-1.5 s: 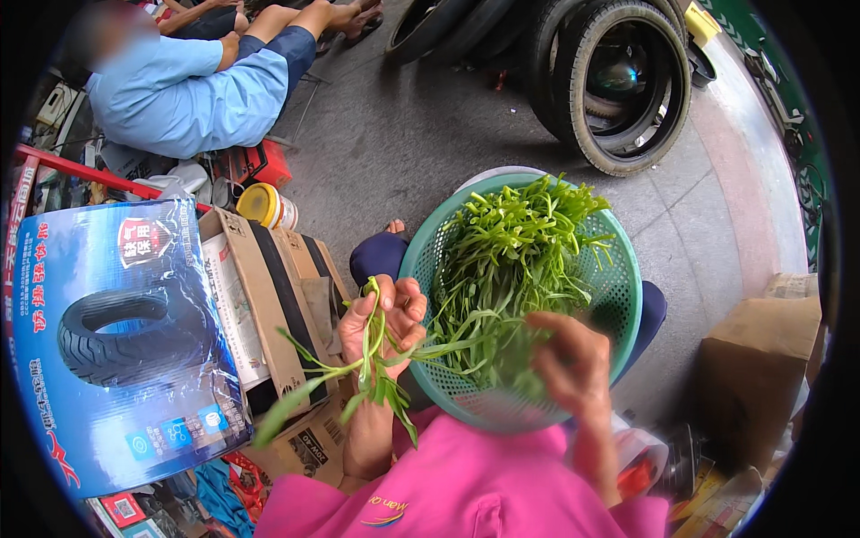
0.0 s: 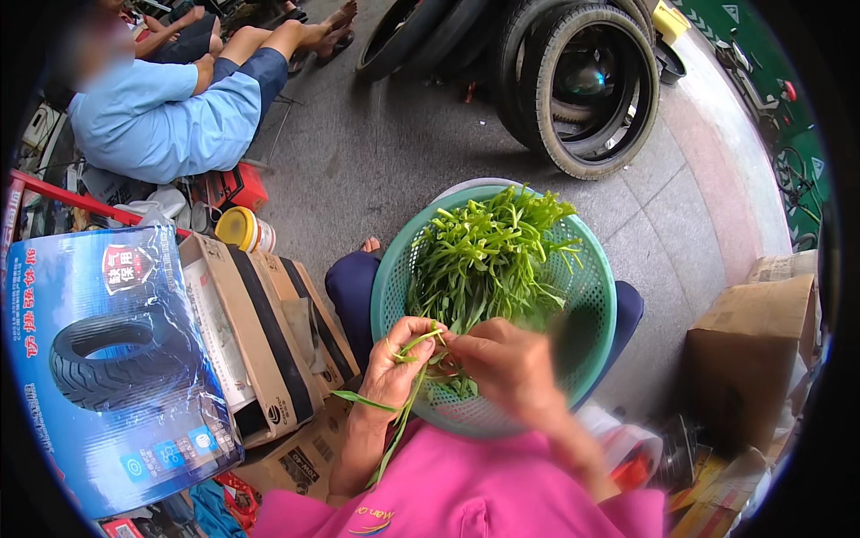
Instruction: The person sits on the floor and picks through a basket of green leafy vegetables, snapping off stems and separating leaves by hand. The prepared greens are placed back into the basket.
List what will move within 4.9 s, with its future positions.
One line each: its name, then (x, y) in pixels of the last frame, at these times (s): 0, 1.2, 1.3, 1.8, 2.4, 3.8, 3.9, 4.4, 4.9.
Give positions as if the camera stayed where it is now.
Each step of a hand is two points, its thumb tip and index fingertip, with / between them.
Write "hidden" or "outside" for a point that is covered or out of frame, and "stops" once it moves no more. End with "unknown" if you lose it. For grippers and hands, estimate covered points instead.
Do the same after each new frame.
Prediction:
bunch of leafy green stems: (410, 360) (373, 364) (381, 354) (416, 318) (347, 348) (349, 344) (344, 345) (332, 355) (357, 363)
left hand: (428, 342)/(437, 327) (401, 336)/(393, 342) (412, 328)/(407, 324) (426, 311)/(433, 281) (382, 319)/(372, 318) (313, 299)/(332, 305) (305, 298)/(321, 300) (293, 307)/(314, 303) (372, 314)/(368, 319)
right hand: (462, 355)/(449, 339) (506, 307)/(509, 304) (500, 312)/(502, 307) (505, 304)/(513, 261) (516, 333)/(516, 315) (557, 315)/(560, 307) (547, 307)/(552, 297) (511, 310)/(514, 299) (534, 311)/(535, 301)

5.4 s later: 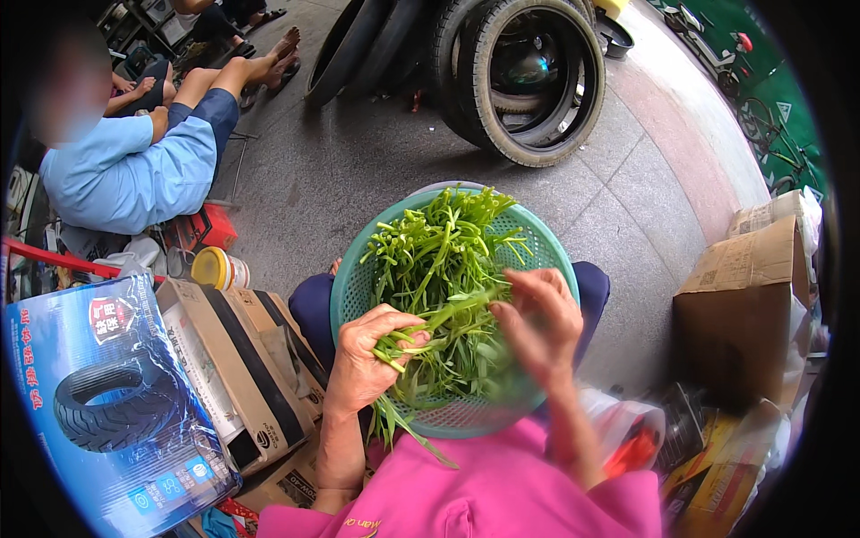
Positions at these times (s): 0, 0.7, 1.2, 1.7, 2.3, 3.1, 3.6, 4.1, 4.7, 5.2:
bunch of leafy green stems: (396, 352) (312, 380) (349, 378) (375, 375) (392, 377) (341, 388) (339, 379) (399, 370) (367, 370) (348, 355)
left hand: (422, 338)/(419, 321) (294, 352)/(304, 337) (332, 346)/(352, 332) (401, 366)/(395, 339) (418, 361)/(402, 331) (323, 336)/(347, 318) (336, 323)/(366, 306) (406, 336)/(415, 310) (375, 335)/(381, 317) (340, 311)/(335, 306)
right hand: (497, 304)/(511, 274) (472, 306)/(462, 318) (440, 312)/(444, 288) (458, 307)/(460, 299) (430, 319)/(425, 322) (546, 138)/(550, 134) (504, 153)/(506, 157) (454, 311)/(452, 307) (563, 262)/(556, 272) (482, 359)/(479, 343)

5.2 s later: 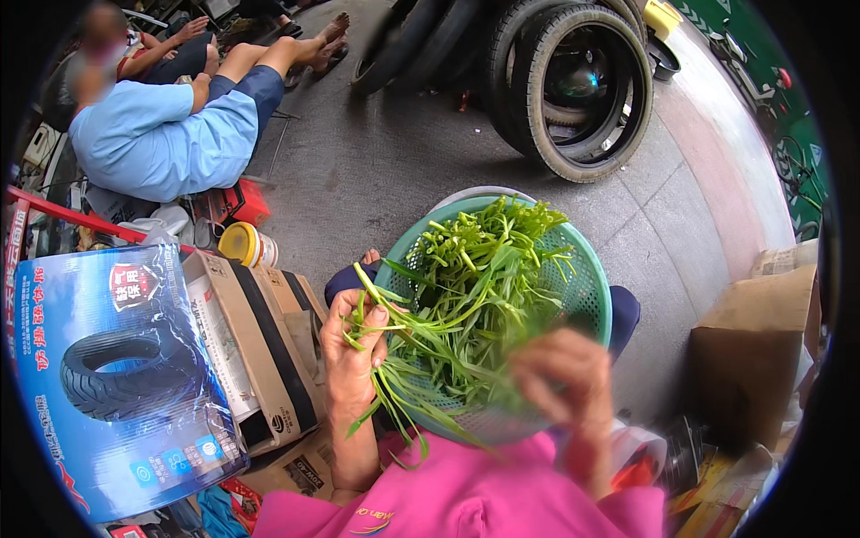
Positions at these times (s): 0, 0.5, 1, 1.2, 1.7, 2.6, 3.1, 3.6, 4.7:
bunch of leafy green stems: (383, 352) (409, 354) (431, 367) (431, 380) (389, 358) (363, 369) (410, 387) (420, 398) (416, 371)
left hand: (381, 307)/(375, 302) (430, 329)/(421, 321) (452, 343)/(446, 322) (456, 358)/(453, 338) (363, 317)/(377, 312) (330, 317)/(343, 296) (427, 375)/(443, 350) (433, 390)/(451, 368) (445, 347)/(432, 332)
right hand: (516, 371)/(516, 356) (454, 350)/(452, 341) (459, 361)/(462, 355) (462, 365)/(459, 361) (528, 327)/(521, 329) (485, 337)/(487, 329) (503, 355)/(505, 331) (499, 375)/(498, 365) (484, 376)/(495, 370)

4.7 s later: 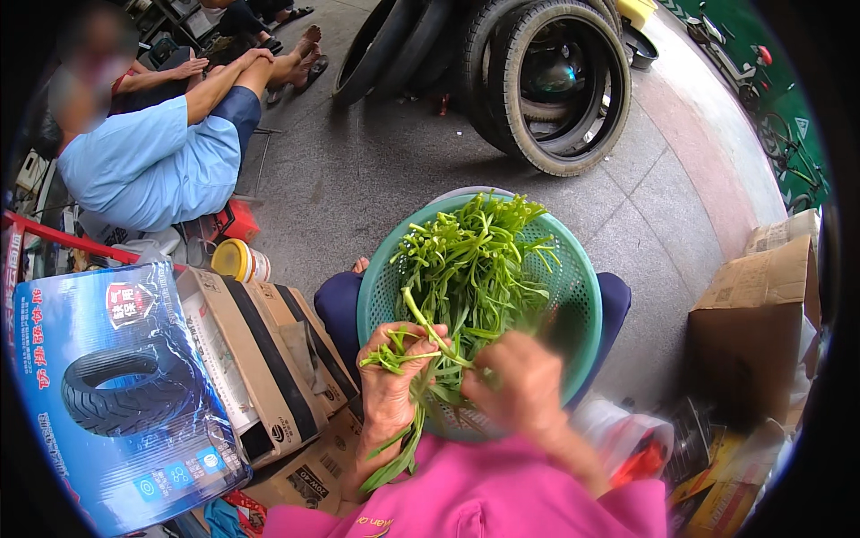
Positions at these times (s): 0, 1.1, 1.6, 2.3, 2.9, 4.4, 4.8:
bunch of leafy green stems: (407, 370) (418, 415) (369, 356) (387, 362) (417, 361) (377, 362) (391, 365)
left hand: (434, 344)/(420, 331) (442, 394)/(452, 375) (337, 305)/(339, 295) (386, 318)/(379, 310) (431, 339)/(426, 317) (329, 318)/(344, 299) (375, 340)/(399, 314)
right hand: (475, 371)/(486, 364) (512, 347)/(507, 343) (548, 321)/(551, 308) (438, 367)/(442, 361) (522, 324)/(521, 329) (536, 302)/(526, 305) (483, 310)/(472, 307)

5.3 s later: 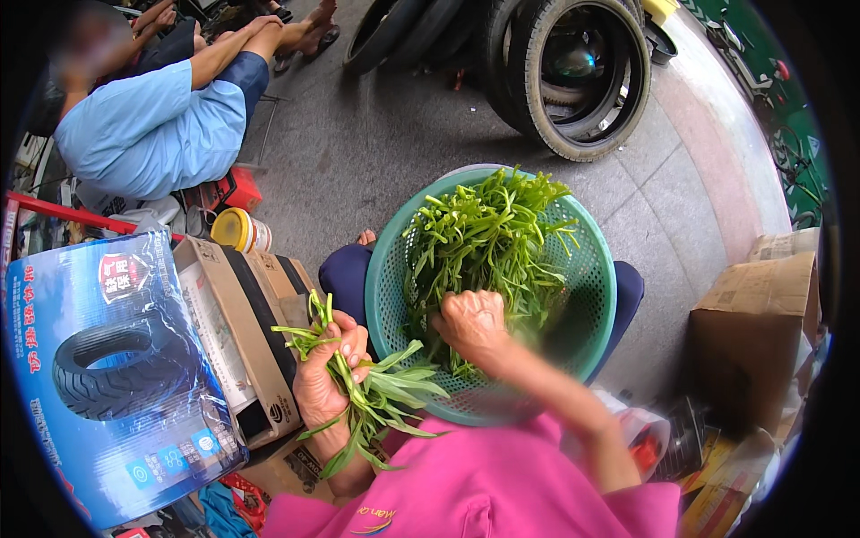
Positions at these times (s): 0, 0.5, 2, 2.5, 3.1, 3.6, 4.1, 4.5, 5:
bunch of leafy green stems: (356, 383) (390, 361) (436, 377) (412, 371) (431, 367) (411, 361) (413, 361) (404, 366) (403, 356)
left hand: (329, 327)/(348, 325) (401, 323)/(402, 317) (453, 373)/(452, 370) (419, 343)/(427, 334) (460, 362)/(463, 341) (425, 341)/(426, 323) (418, 340)/(424, 328) (398, 346)/(403, 333) (394, 331)/(397, 301)
right hand: (432, 313)/(457, 317) (457, 363)/(464, 366) (555, 309)/(545, 305) (550, 308)/(554, 308) (478, 337)/(482, 331) (474, 358)/(479, 344) (469, 357)/(473, 341) (533, 313)/(527, 307) (512, 290)/(525, 287)

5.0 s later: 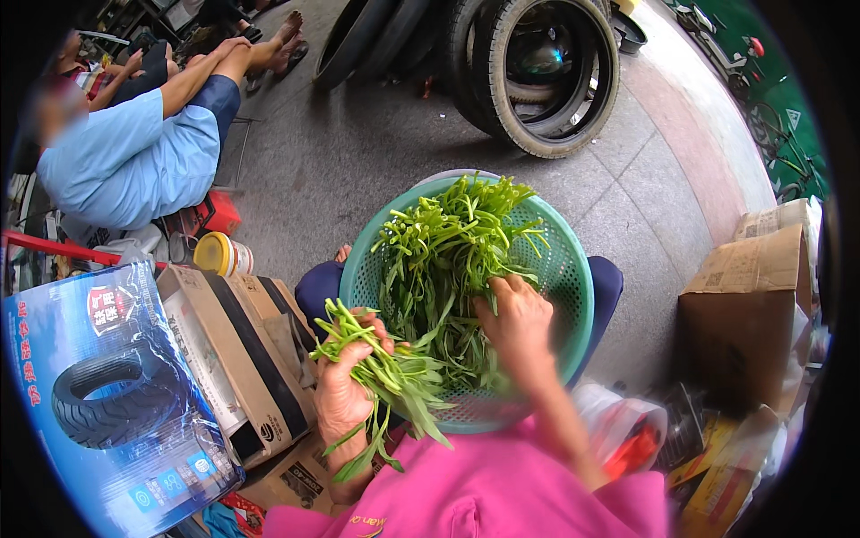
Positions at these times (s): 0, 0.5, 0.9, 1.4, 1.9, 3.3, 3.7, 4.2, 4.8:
bunch of leafy green stems: (379, 370) (410, 366) (403, 367) (418, 382) (322, 337) (323, 374) (354, 379) (395, 367) (398, 397)
left hand: (367, 346)/(368, 316) (398, 337)/(413, 314) (415, 349)/(411, 330) (447, 381)/(444, 367) (266, 315)/(267, 302) (269, 399)/(301, 396) (325, 406)/(352, 402) (398, 368)/(415, 342) (416, 400)/(433, 354)
right hand: (484, 295)/(496, 291) (459, 372)/(470, 375) (447, 380)/(455, 361) (471, 365)/(465, 357) (558, 300)/(560, 301) (453, 366)/(452, 357) (406, 365)/(412, 368) (462, 334)/(466, 328) (507, 334)/(503, 351)

